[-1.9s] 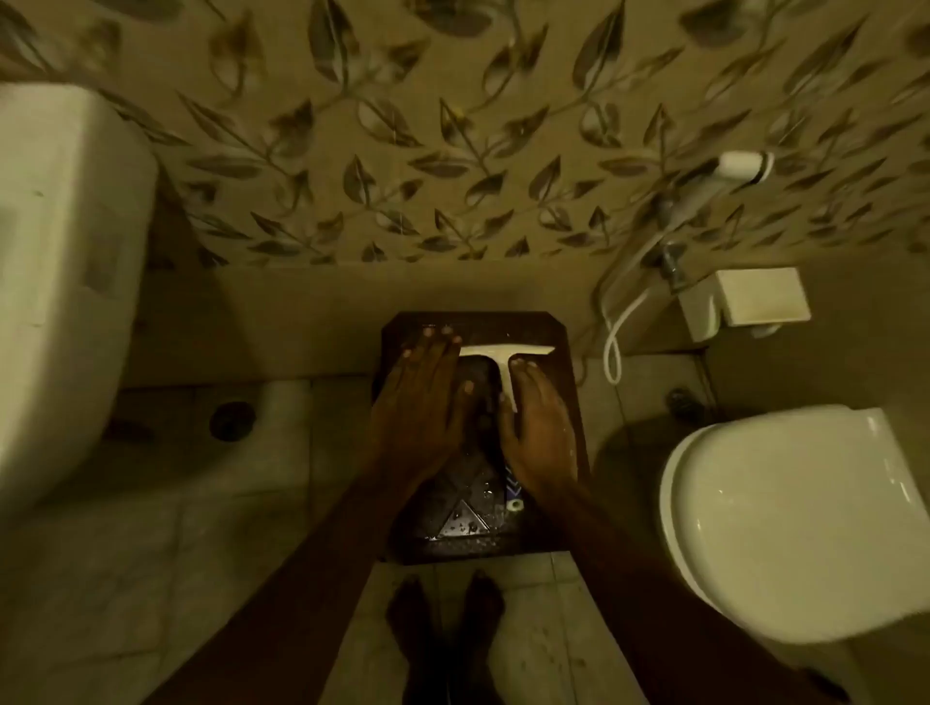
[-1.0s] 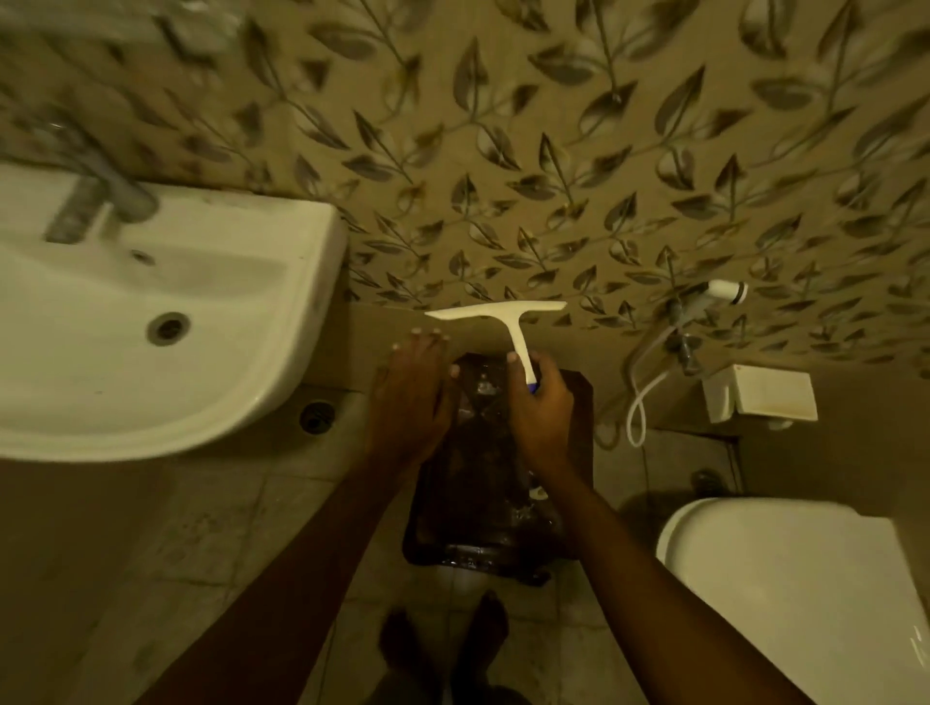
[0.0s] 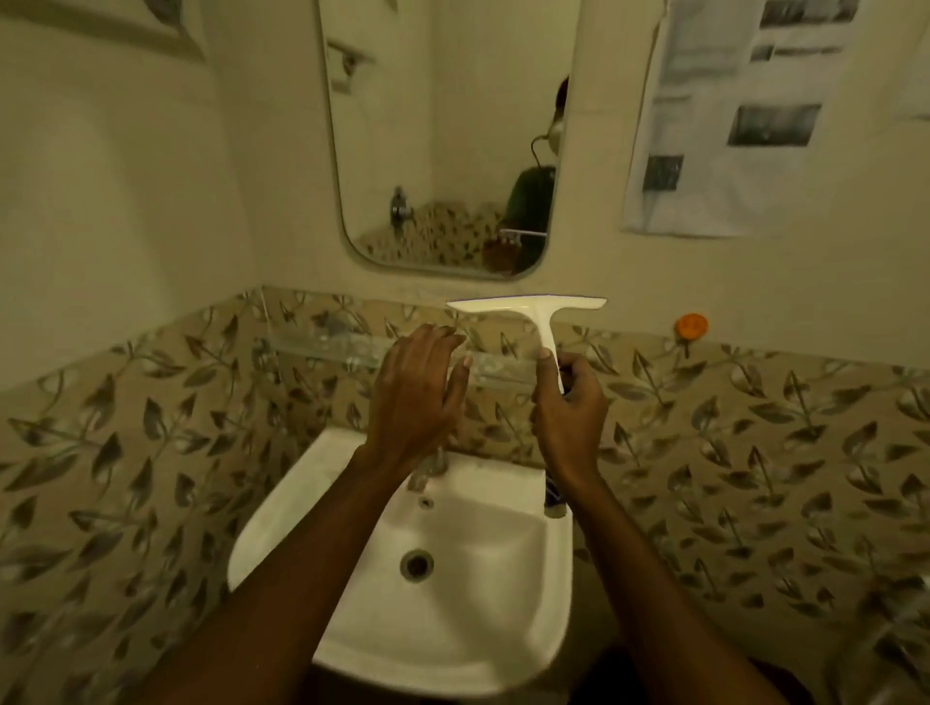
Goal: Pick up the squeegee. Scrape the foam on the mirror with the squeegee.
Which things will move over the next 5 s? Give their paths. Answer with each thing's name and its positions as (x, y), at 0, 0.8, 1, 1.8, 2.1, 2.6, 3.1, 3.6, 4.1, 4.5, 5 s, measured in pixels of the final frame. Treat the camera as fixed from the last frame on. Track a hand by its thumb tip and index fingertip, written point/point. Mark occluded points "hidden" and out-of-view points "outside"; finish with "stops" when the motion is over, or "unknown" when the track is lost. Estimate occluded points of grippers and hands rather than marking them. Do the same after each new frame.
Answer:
white squeegee with blue striped handle: (551, 353) (534, 16) outside (521, 27) outside (527, 44) outside outside (518, 55) outside outside
left hand: (461, 357)/(458, 340) (363, 48)/(351, 31) (340, 32)/(326, 22) outside/(325, 27) outside/(323, 40) outside/(326, 44) outside/(329, 46) outside/(326, 53) outside/(329, 55) stops
right hand: (547, 348)/(538, 367) outside/(535, 7) outside (515, 23)/(522, 55) outside (521, 25)/(523, 73) outside outside (513, 24)/(511, 80) outside outside

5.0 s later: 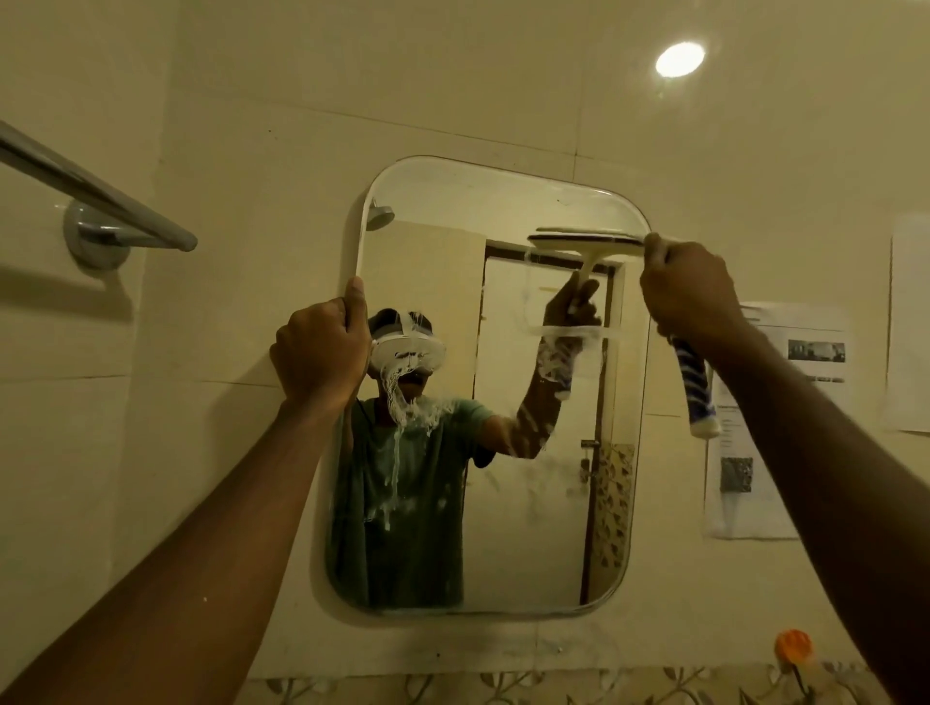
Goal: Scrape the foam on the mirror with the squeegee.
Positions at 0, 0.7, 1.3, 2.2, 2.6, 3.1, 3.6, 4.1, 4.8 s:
white squeegee with blue striped handle: (660, 272) (658, 282) (649, 366) (651, 290) (633, 400) (657, 275) (626, 455) (645, 415) (639, 462)
left hand: (356, 281)/(353, 337) (355, 297)/(350, 355) (356, 298)/(352, 354) (349, 310)/(351, 363) (346, 317)/(351, 367) (346, 320)/(351, 372) (347, 320)/(348, 365) (347, 346)/(348, 389) (347, 352)/(342, 397)
right hand: (650, 231)/(637, 282) (651, 242)/(636, 291) (639, 336)/(625, 379) (647, 251)/(632, 302) (624, 388)/(611, 420) (658, 239)/(635, 285) (619, 460)/(609, 481) (639, 403)/(623, 437) (638, 450)/(620, 479)

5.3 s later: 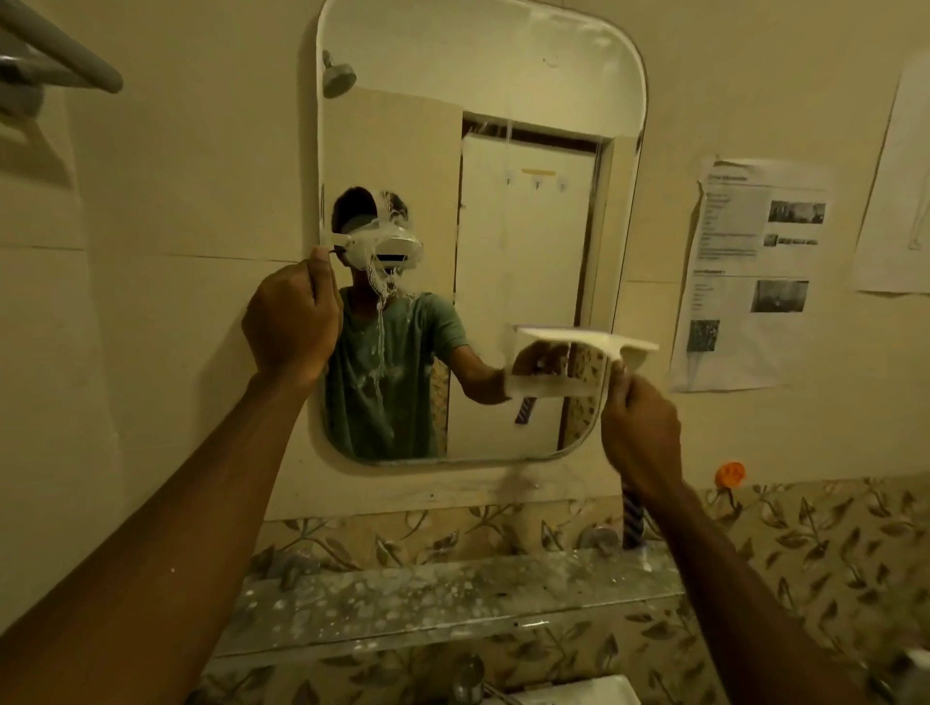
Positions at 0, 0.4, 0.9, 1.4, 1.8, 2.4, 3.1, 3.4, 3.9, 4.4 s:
white squeegee with blue striped handle: (620, 378) (589, 459) (593, 448) (606, 404) (590, 450) (592, 127) (568, 184) (595, 103) (595, 127) (576, 234)
left hand: (316, 248)/(320, 294) (317, 274)/(322, 314) (317, 285)/(321, 326) (318, 291)/(320, 333) (323, 288)/(318, 341) (308, 106)/(316, 149) (312, 92)/(317, 151) (315, 90)/(319, 157) stops
right hand: (619, 362)/(599, 398) (590, 461)/(574, 482) (592, 446)/(577, 473) (606, 398)/(588, 422) (588, 448)/(572, 480) (601, 80)/(578, 150) (563, 154)/(547, 218) (594, 47)/(574, 119) (593, 74)/(575, 142) (567, 197)/(560, 261)

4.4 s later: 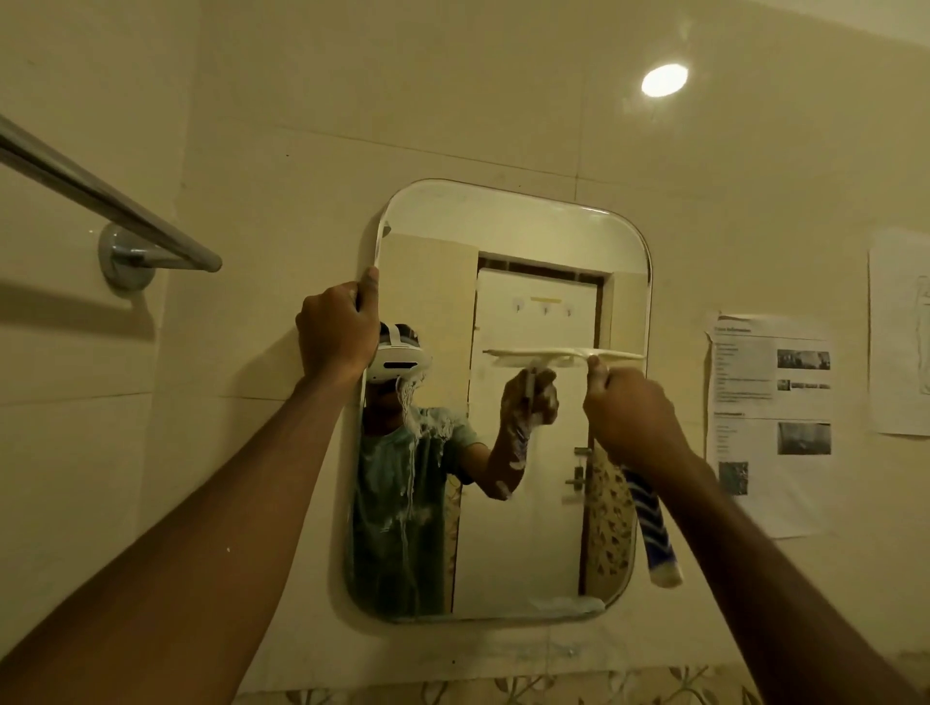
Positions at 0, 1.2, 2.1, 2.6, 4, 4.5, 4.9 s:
white squeegee with blue striped handle: (602, 387) (582, 419) (579, 545) (592, 531) (548, 419) (503, 238) (476, 372)
left hand: (371, 269)/(367, 321) (366, 338)/(360, 383) (358, 422)/(352, 469) (357, 435)/(349, 482) (328, 339)/(337, 390) (348, 242)/(370, 303) (332, 241)/(369, 311)
right hand: (591, 354)/(587, 410) (576, 394)/(562, 443) (575, 535)/(562, 577) (589, 517)/(575, 558) (548, 397)/(530, 444) (491, 198)/(490, 238) (461, 334)/(455, 387)

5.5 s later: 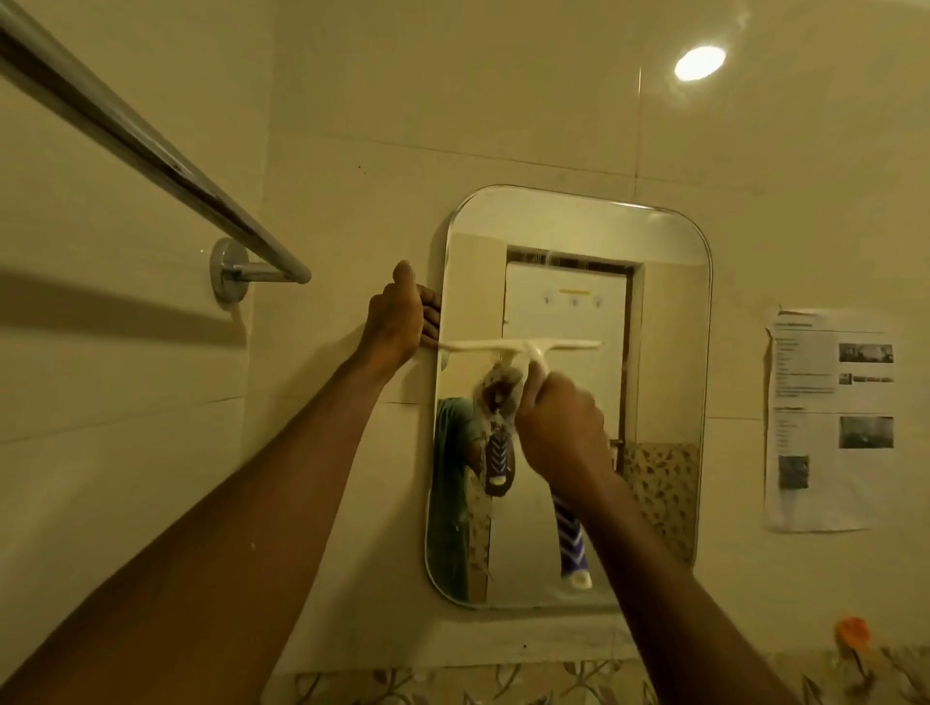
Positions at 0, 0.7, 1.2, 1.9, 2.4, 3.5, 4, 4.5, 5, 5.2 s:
white squeegee with blue striped handle: (541, 381) (525, 462) (523, 424) (559, 412) (573, 506) (642, 315) (616, 469) (602, 431) (615, 429) (584, 545)
left hand: (402, 264)/(443, 309) (414, 277)/(441, 310) (427, 309)/(431, 342) (436, 366)/(437, 403) (426, 377)/(426, 414) (434, 248)/(442, 280) (434, 257)/(439, 293) (439, 290)/(433, 330) (434, 346)/(426, 383) (434, 371)/(426, 408)
right hand: (528, 357)/(518, 403) (513, 454)/(504, 484) (514, 413)/(502, 446) (555, 389)/(540, 428) (565, 492)/(551, 541) (637, 283)/(620, 334) (609, 464)/(596, 501) (596, 423)/(580, 459) (615, 409)/(596, 448) (579, 548)/(558, 584)

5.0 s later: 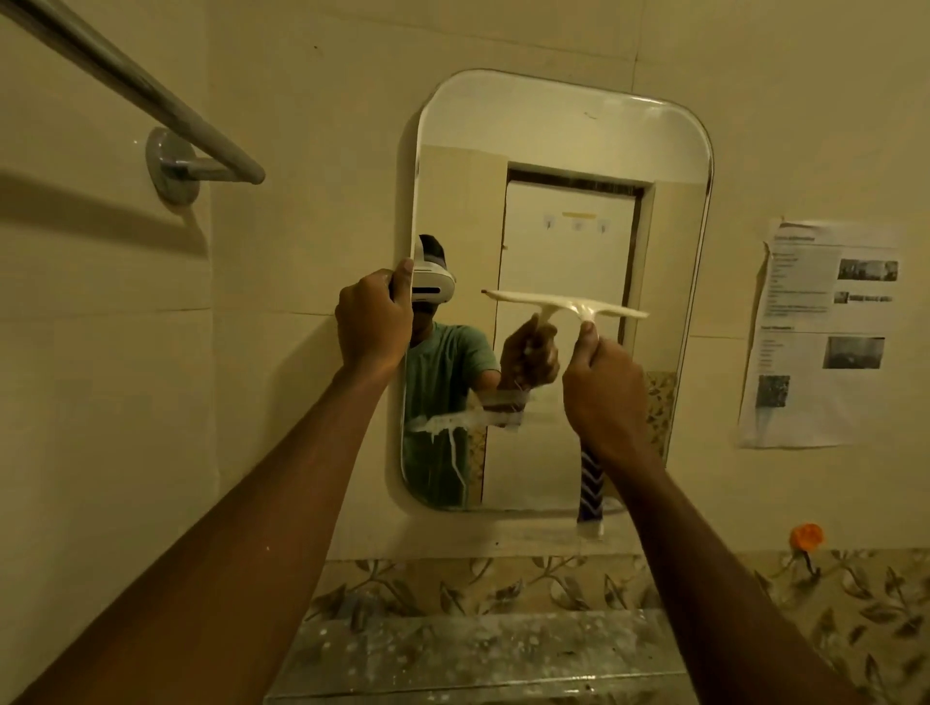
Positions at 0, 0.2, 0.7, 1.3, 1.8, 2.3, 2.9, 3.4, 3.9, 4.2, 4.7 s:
white squeegee with blue striped handle: (587, 342) (551, 454) (533, 430) (487, 477) (500, 460) (508, 561) (485, 529) (465, 515) (529, 475) (464, 522) (609, 502)
left hand: (405, 257)/(399, 297) (405, 283)/(399, 323) (403, 326)/(397, 367) (384, 315)/(396, 367) (396, 318)/(397, 370) (394, 362)/(400, 407) (394, 363)/(401, 407) (392, 356)/(396, 407) (397, 354)/(403, 397) stops
right hand: (589, 321)/(567, 361) (546, 456)/(525, 488) (530, 429)/(509, 460) (481, 481)/(474, 506) (495, 459)/(482, 486) (505, 562)/(487, 595) (475, 543)/(477, 566) (453, 514)/(479, 517) (521, 480)/(525, 491) (450, 524)/(472, 508) (598, 508)/(611, 503)

